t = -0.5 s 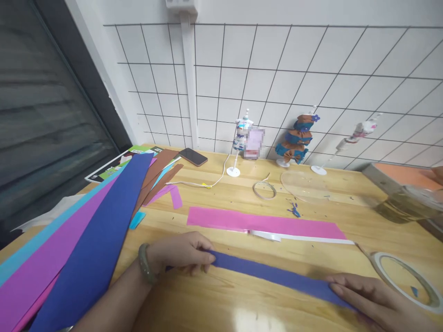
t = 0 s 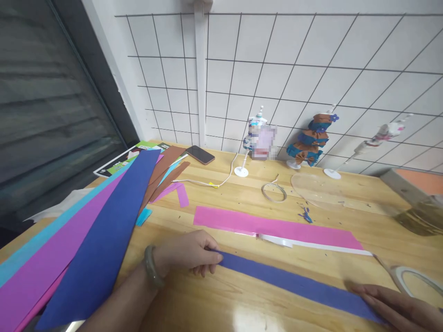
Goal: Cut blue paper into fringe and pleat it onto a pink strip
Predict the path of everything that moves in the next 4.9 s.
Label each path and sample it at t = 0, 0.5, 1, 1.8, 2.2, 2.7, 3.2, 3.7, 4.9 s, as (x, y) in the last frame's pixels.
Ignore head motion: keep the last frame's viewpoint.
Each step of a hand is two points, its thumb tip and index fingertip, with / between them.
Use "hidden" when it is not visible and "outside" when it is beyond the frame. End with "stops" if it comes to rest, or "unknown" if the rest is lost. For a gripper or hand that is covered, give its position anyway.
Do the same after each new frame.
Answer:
narrow blue paper strip: (287, 280) (239, 276) (239, 285) (240, 285) (234, 287) (232, 282) (232, 284) (234, 299) (240, 304)
left hand: (221, 259)/(212, 273) (221, 275)/(219, 291) (207, 251)/(212, 258) (201, 238)/(205, 236) (187, 217)/(189, 222) (194, 217)/(189, 228) (189, 214)/(189, 220) (199, 211)/(199, 211) (192, 220)/(194, 221)

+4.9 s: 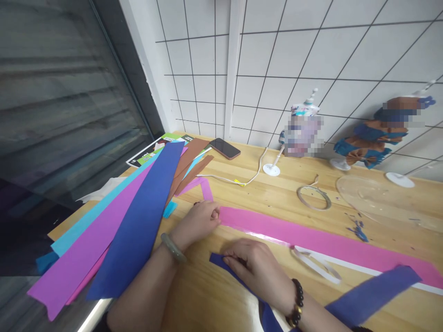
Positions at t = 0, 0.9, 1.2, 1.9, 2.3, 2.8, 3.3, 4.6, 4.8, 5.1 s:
narrow blue paper strip: (274, 325) (277, 330) (277, 329) (274, 329) (277, 330) (278, 331) outside outside outside outside
left hand: (217, 219)/(220, 219) (220, 218)/(217, 223) (220, 218)/(218, 223) (221, 220)/(218, 224) (221, 222)/(219, 225) (223, 224)/(219, 228) (225, 225)/(218, 230) (225, 220)/(230, 199) (225, 223)/(231, 196) (226, 226)/(232, 197)
right hand: (228, 257)/(224, 265) (228, 257)/(223, 264) (227, 257)/(224, 266) (227, 257)/(224, 267) (227, 258)/(224, 266) (227, 259)/(223, 266) (228, 259)/(223, 266) (231, 270)/(229, 260) (251, 231)/(249, 209) (251, 230)/(249, 204)

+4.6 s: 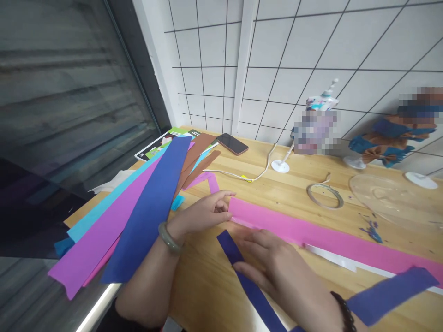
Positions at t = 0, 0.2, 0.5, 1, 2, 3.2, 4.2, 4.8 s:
narrow blue paper strip: (280, 327) (284, 329) (284, 329) (284, 329) (284, 329) (301, 321) stops
pink paper strip with tape: (332, 242) (335, 242) (337, 240) (343, 243) (336, 244) (330, 244) (329, 246) (325, 244)
left hand: (233, 214)/(238, 194) (233, 217)/(239, 191) (235, 220)/(240, 192) (236, 214)/(238, 190) (236, 211)/(237, 185) (237, 215)/(242, 208) (236, 214)/(241, 206) (234, 213)/(239, 205)
right hand: (239, 262)/(237, 253) (260, 226)/(258, 204) (259, 225)/(257, 199) (262, 222)/(259, 197) (280, 202)/(283, 185) (238, 253)/(242, 264) (245, 237)/(244, 234) (242, 232)/(237, 228)

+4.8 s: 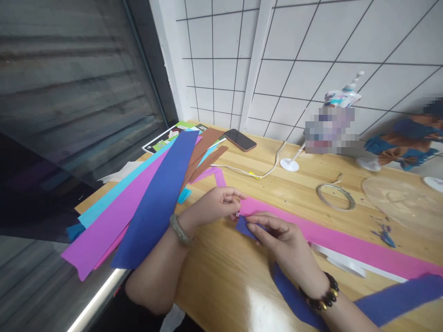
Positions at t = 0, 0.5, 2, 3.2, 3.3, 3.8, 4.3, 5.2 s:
left hand: (243, 208)/(247, 201) (242, 210)/(248, 202) (242, 217)/(248, 201) (243, 220)/(251, 202) stops
right hand: (250, 227)/(245, 223) (249, 226)/(243, 224) (247, 223)/(248, 214) (248, 225)/(242, 223) (247, 226)/(243, 226) stops

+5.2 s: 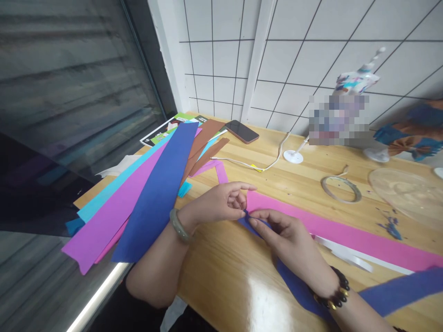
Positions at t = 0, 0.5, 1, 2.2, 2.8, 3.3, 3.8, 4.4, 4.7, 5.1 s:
narrow blue paper strip: (318, 310) (319, 311) (319, 312) (315, 309) (316, 310) (360, 303) (346, 306) (347, 307) (352, 307) (321, 314)
left hand: (246, 215)/(258, 192) (248, 216)/(258, 187) (247, 215)/(258, 189) (249, 214)/(259, 192) (249, 216)/(259, 191) (247, 211)/(251, 184) (248, 214)/(253, 188) (250, 216)/(253, 187) (249, 213)/(252, 186) (253, 217)/(256, 186)
right hand: (252, 221)/(247, 222) (251, 221)/(247, 223) (253, 219)/(250, 222) (254, 215)/(253, 220) (253, 215)/(254, 219) (252, 227)/(256, 216) (256, 228)/(244, 219) (256, 234)/(247, 237) (257, 238)/(247, 232) (267, 216)/(263, 221)

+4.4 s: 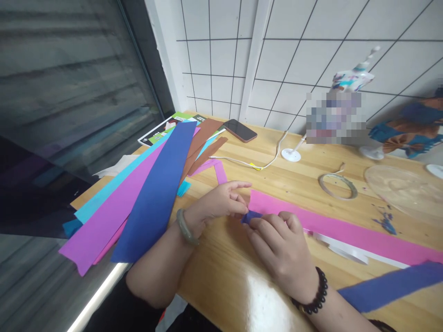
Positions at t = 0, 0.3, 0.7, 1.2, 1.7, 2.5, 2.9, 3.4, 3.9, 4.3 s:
narrow blue paper strip: (345, 300) (350, 300) (319, 308) (317, 309) (318, 308) (318, 306) (316, 304) (321, 306) stops
pink paper strip with tape: (341, 232) (340, 232) (342, 232) (342, 232) (341, 231) (339, 233) (337, 233) (340, 232) (339, 236) (340, 242)
left hand: (249, 213)/(252, 186) (248, 211)/(251, 185) (252, 214)/(255, 184) (252, 209)/(254, 185) (251, 212)/(254, 184) (242, 204)/(247, 181) (239, 204)/(245, 184) (238, 201)/(244, 186) (236, 201)/(243, 189) (235, 202)/(242, 198)
right hand: (255, 231)/(246, 234) (257, 235)/(246, 230) (266, 214)/(262, 219) (256, 220)/(258, 231) (258, 217)/(258, 224) (254, 215)/(250, 216) (253, 217)/(248, 222) (253, 216)/(245, 214) (254, 238)/(246, 234) (258, 248)/(248, 243)

